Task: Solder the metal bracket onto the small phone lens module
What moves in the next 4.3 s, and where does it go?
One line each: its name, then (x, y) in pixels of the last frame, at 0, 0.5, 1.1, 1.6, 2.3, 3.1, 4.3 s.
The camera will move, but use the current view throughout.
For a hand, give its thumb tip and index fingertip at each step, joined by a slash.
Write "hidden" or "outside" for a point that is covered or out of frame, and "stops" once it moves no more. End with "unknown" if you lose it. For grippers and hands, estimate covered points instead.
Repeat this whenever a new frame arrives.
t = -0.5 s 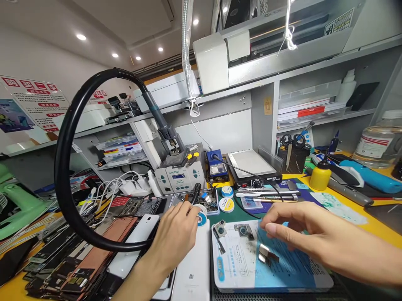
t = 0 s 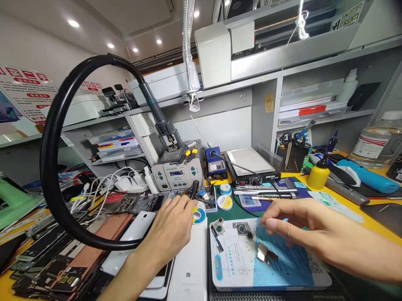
small phone lens module with metal bracket: (218, 227) (218, 227) (218, 228) (219, 232) hidden hidden (258, 238)
left hand: (189, 212)/(199, 206) (216, 231)/(220, 214) (211, 232)/(220, 213) (210, 233)/(222, 215) (218, 263)/(232, 248) (226, 271)/(237, 264) (254, 244)/(255, 242)
right hand: (264, 222)/(265, 231) (269, 188)/(298, 215) (271, 197)/(293, 221) (266, 193)/(291, 217) (264, 189)/(288, 212) (263, 195)/(287, 214) (271, 240)/(277, 251)

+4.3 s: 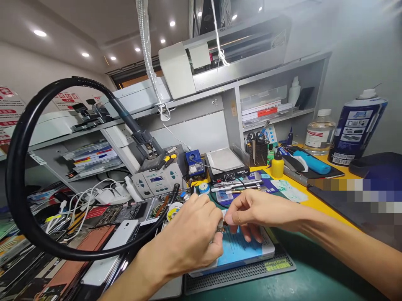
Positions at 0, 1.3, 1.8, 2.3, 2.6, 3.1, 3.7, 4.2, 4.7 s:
small phone lens module with metal bracket: (222, 225) (208, 217) (211, 222) (212, 217) (211, 213) (210, 214) (213, 218) stops
left hand: (215, 229)/(217, 228) (199, 223)/(210, 214) (204, 237)/(210, 212) (203, 235)/(209, 212) (204, 226)/(206, 211) (200, 224)/(206, 214) (203, 226)/(209, 219) stops
right hand: (227, 223)/(232, 231) (225, 221)/(215, 219) unknown

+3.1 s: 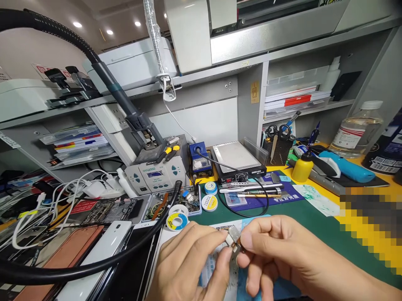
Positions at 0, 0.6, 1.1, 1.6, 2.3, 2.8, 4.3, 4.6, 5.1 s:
left hand: (215, 247)/(226, 238) (219, 250)/(231, 246) (219, 248)/(230, 247) (218, 249)/(231, 248) (222, 253)/(231, 251) (248, 269)/(235, 252) (223, 255)/(233, 254) stops
right hand: (236, 236)/(243, 258) (236, 245)/(240, 254) (235, 244)/(240, 257) (234, 240)/(240, 261) (234, 239)/(240, 259) (232, 237)/(237, 258) (233, 232)/(243, 256) stops

